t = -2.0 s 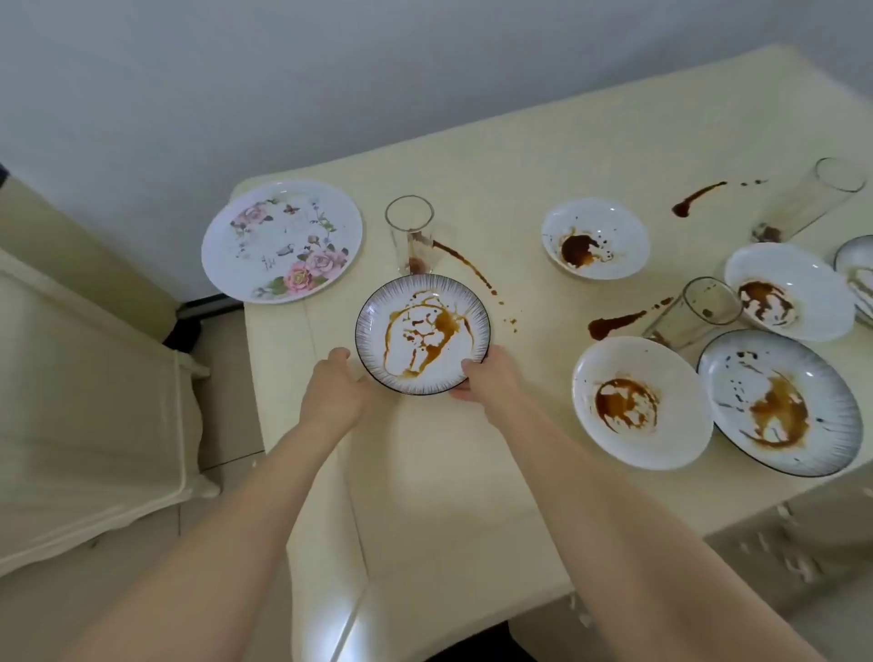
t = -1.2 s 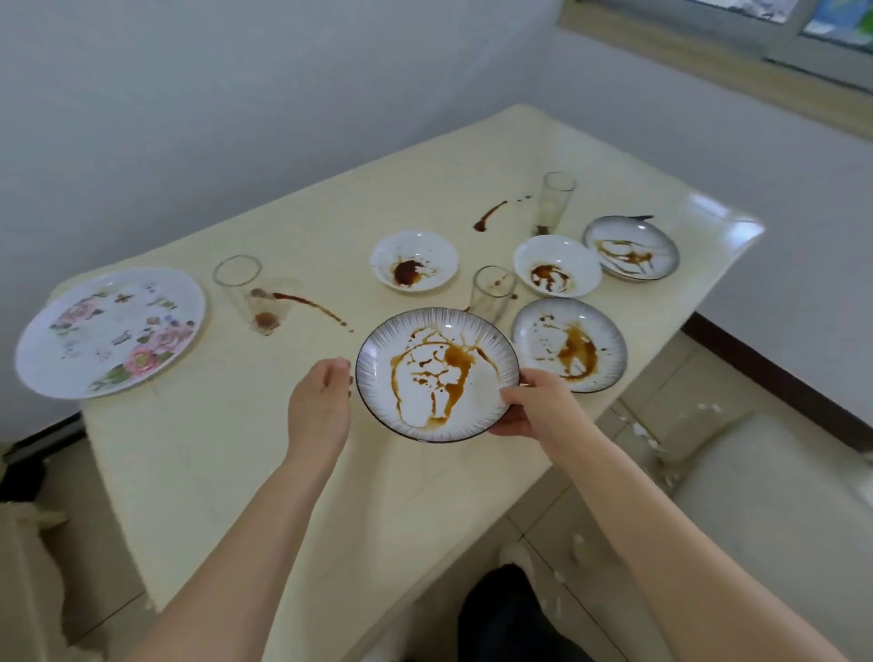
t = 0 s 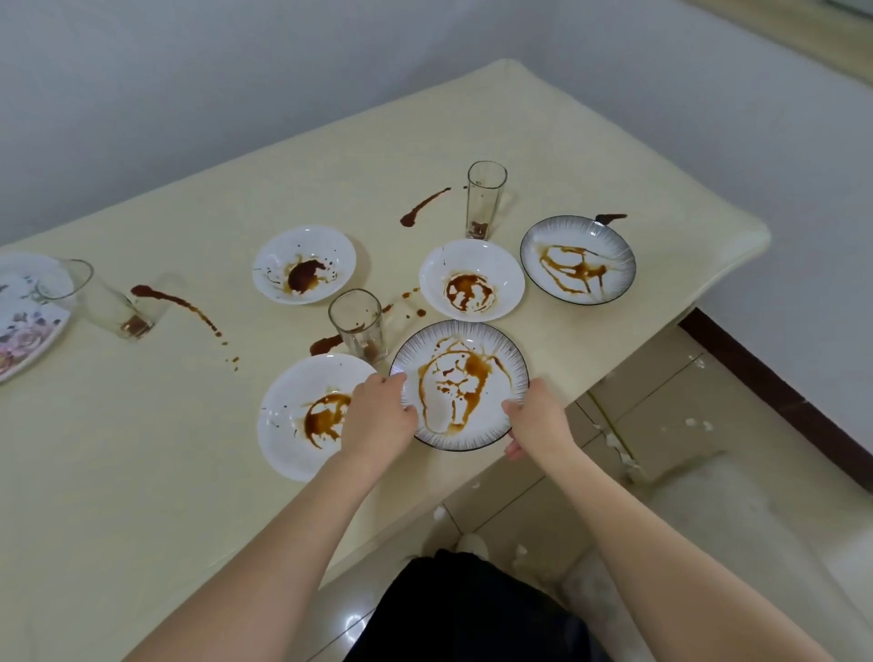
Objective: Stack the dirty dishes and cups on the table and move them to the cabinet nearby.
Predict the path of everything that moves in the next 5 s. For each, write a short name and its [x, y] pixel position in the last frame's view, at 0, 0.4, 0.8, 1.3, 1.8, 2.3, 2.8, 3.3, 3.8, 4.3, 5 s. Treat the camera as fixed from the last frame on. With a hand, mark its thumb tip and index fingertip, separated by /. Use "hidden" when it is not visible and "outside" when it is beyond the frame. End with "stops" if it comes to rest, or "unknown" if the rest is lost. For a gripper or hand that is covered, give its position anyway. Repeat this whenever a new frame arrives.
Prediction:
striped dark-rimmed plate: [577, 259] [577, 259] [569, 269] [554, 291] [460, 384] [458, 386] [465, 391] stops
white sauce-stained bowl: [319, 416] [319, 416] [319, 416] [319, 416] [319, 416] [324, 416] [308, 429] [457, 383] [458, 373] stops
white sauce-stained bowl: [472, 281] [472, 281] [472, 281] [472, 281] [472, 281] [472, 281] [472, 281] [472, 281] [473, 279] [490, 264] [468, 360]
left hand: [409, 399]/[402, 370] [462, 354]/[460, 330] [514, 304]/[508, 285] [490, 302]/[479, 295] [389, 426]/[382, 401] [328, 460]/[296, 475] [330, 495]/[297, 471] [418, 416]/[404, 391] [415, 394]/[401, 389] [391, 384]/[385, 379] [356, 401]/[359, 397]
right hand: [512, 403]/[523, 397] [564, 343]/[565, 349] [594, 288]/[594, 285] [603, 315]/[597, 304] [521, 384]/[518, 369] [511, 390]/[517, 358] [516, 373]/[525, 356] [522, 340]/[530, 326] [512, 295]/[505, 305] [533, 295]/[522, 288] [523, 355]/[516, 356]

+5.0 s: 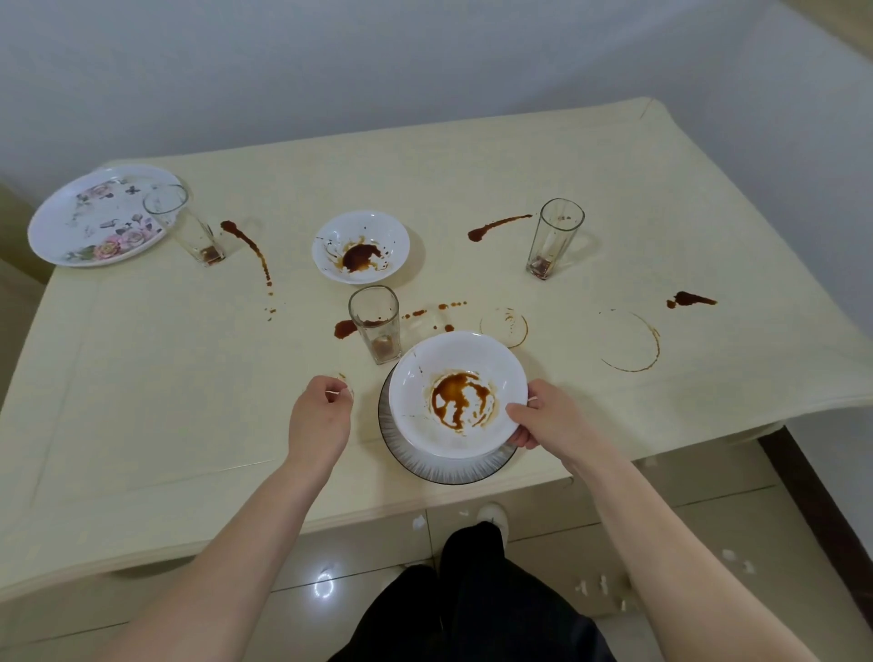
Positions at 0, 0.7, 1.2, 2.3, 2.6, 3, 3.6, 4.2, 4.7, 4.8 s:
striped dark-rimmed plate: [449, 419] [449, 419] [449, 419] [449, 419] [449, 419] [457, 423] [409, 468] [102, 493] outside outside
white bowl with sauce pool: [360, 247] [360, 247] [360, 245] [449, 360] [463, 394] [458, 392] [402, 437] [64, 460] outside outside
left hand: [341, 389]/[347, 387] [312, 309]/[302, 316] [343, 275]/[340, 272] [391, 388]/[397, 382] [407, 412]/[412, 409] [405, 388]/[375, 404] [330, 415]/[346, 437] outside/[10, 464] outside outside
right hand: [517, 410]/[510, 408] [481, 307]/[492, 318] [461, 303]/[463, 303] [517, 295]/[494, 313] [515, 316]/[498, 336] [510, 335]/[489, 360] [463, 386]/[444, 397] [148, 388]/[145, 410] [11, 339]/[18, 362] outside

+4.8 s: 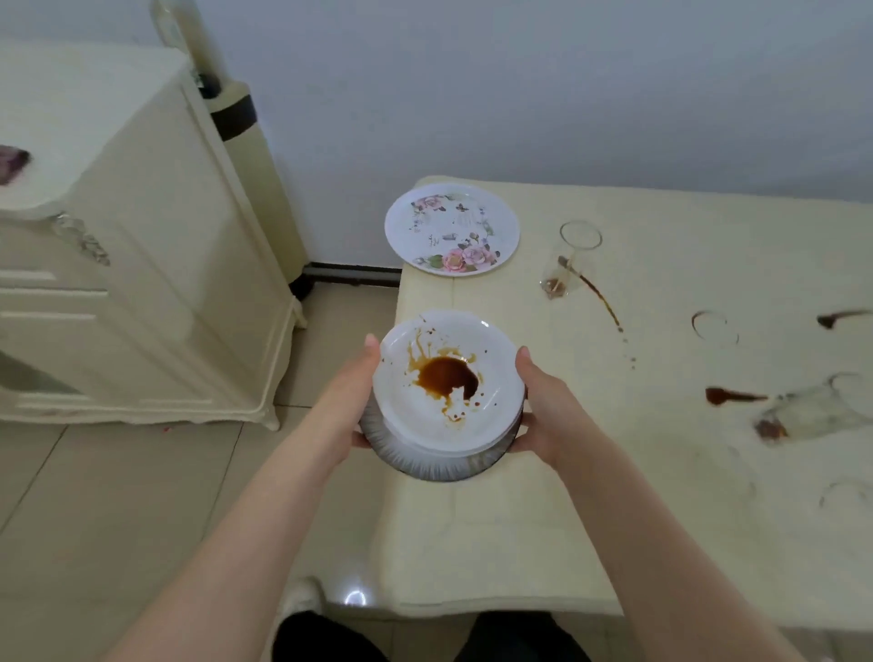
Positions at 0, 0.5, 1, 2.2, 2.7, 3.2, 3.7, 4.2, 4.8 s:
striped dark-rimmed plate: [441, 415] [366, 342] [405, 252] [432, 233] stops
white bowl with sauce pool: [449, 379] [368, 307] [412, 219] [441, 208] stops
clear drinking glass: [569, 259] [569, 259] [569, 259] [569, 259] [569, 259] [571, 256] [533, 158] [467, 165] [467, 163]
left hand: [370, 332]/[398, 363] [310, 241]/[336, 277] [380, 169]/[388, 198] [430, 170]/[427, 185] [450, 160]/[456, 154] [516, 196]/[528, 194] [455, 154]/[465, 148] [435, 154]/[445, 148] [493, 127]/[506, 112]
right hand: [520, 351]/[492, 371] [442, 293]/[425, 317] [469, 213]/[451, 235] [481, 207]/[476, 219] [508, 217]/[523, 232] [550, 240]/[608, 238] [506, 143]/[552, 135] [449, 155]/[484, 144] [527, 177]/[552, 179]

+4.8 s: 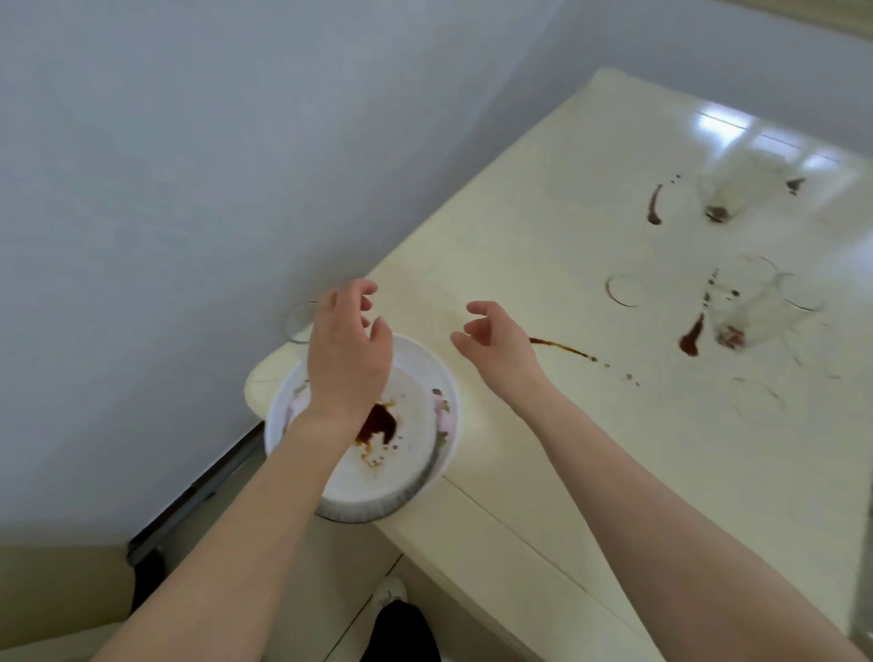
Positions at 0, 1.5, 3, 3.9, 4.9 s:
clear drinking glass: [768, 313] [768, 313] [730, 291] [658, 518] [450, 540]
clear drinking glass: [742, 188] [742, 188] [729, 190] [707, 437] [570, 485]
left hand: [376, 316]/[373, 285] [863, 356]/[819, 330] [781, 278]/[732, 260] [735, 541]/[655, 503] [512, 591]/[419, 511]
right hand: [456, 331]/[470, 306] outside [751, 190]/[743, 152] [756, 467]/[726, 389] [574, 516]/[598, 434]

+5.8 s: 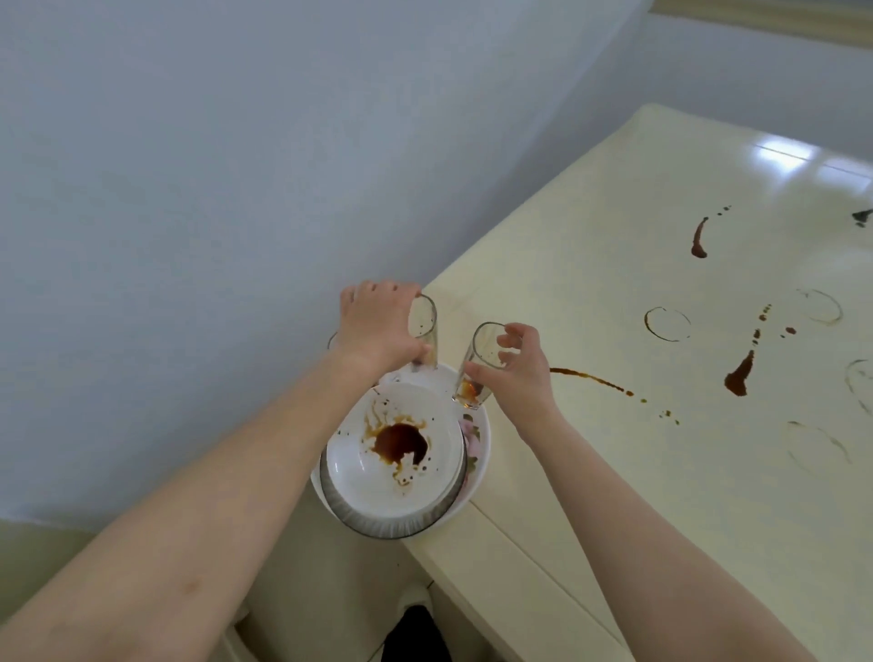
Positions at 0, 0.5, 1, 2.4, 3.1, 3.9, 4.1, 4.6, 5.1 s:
striped dark-rimmed plate: [393, 464] [393, 464] [393, 464] [393, 464] [386, 476] [318, 543] [268, 572] outside outside
white bowl with sauce pool: [396, 448] [396, 448] [396, 448] [396, 448] [387, 457] [308, 515] [250, 543] outside outside
clear drinking glass: [342, 348] [342, 348] [342, 348] [342, 348] [350, 363] [219, 380] [154, 390] outside outside
clear drinking glass: [419, 330] [416, 352] [416, 353] [412, 350] [400, 350] [284, 360] [217, 372] outside outside
clear drinking glass: [482, 363] [462, 372] [459, 368] [460, 370] [449, 371] [358, 367] [304, 374] [20, 470] outside
round floral tray: [401, 445] [401, 445] [401, 445] [400, 440] [389, 444] [318, 506] [274, 531] outside outside
left hand: [433, 350]/[419, 293] [423, 360]/[417, 320] [421, 357]/[424, 316] [312, 451]/[322, 441] [294, 460]/[306, 443] [167, 589]/[178, 554] [92, 645]/[103, 606] outside outside
right hand: [465, 364]/[505, 326] [440, 376]/[478, 337] [430, 365]/[479, 338] [479, 418]/[483, 420] [469, 421]/[474, 424] [418, 432]/[424, 435] [379, 441]/[385, 444] [192, 522]/[202, 523] outside

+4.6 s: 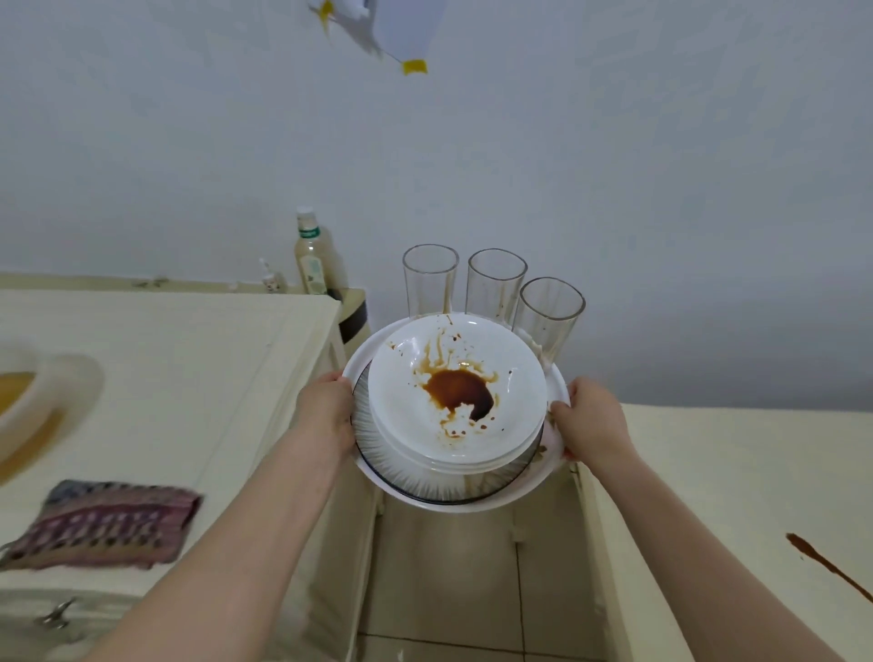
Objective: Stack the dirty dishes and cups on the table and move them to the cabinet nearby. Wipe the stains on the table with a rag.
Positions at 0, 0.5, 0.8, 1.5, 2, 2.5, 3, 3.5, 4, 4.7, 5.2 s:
striped dark-rimmed plate: [447, 423] [295, 412] [222, 411] [189, 409] [186, 401] [179, 405] [179, 400] [179, 400] [179, 400] hidden hidden
white bowl with sauce pool: [458, 388] [303, 373] [231, 377] [200, 375] [192, 367] [182, 365] [195, 357] [195, 357] [195, 357] hidden hidden
clear drinking glass: [430, 280] [292, 274] [233, 286] [220, 294] [217, 289] [210, 287] [245, 270] [245, 270] [245, 270] hidden hidden
clear drinking glass: [494, 285] [331, 274] [251, 281] [209, 288] [196, 283] [185, 286] [172, 292] [172, 292] hidden hidden hidden
clear drinking glass: [546, 319] [379, 300] [298, 304] [255, 308] [245, 304] [236, 309] [216, 317] [216, 317] hidden hidden hidden
round floral tray: [454, 412] [314, 405] [247, 408] [218, 405] [217, 396] [211, 397] [211, 393] [211, 393] [211, 393] hidden hidden
purple patterned rag: [106, 525] [106, 525] [106, 525] [106, 525] [106, 525] [106, 525] [106, 525] [129, 519] outside outside outside
left hand: [351, 392]/[364, 376] [191, 403]/[204, 381] [125, 406]/[140, 390] [114, 363]/[138, 373] [89, 360]/[126, 371] [55, 380]/[101, 386] [29, 489]/[42, 467] [117, 519]/[127, 483] outside outside outside
right hand: [560, 405]/[565, 410] [411, 381]/[414, 384] [342, 382]/[344, 383] [301, 377]/[296, 377] [293, 374]/[290, 377] [284, 406]/[281, 393] [140, 499]/[166, 484] [115, 525]/[150, 512] outside outside outside

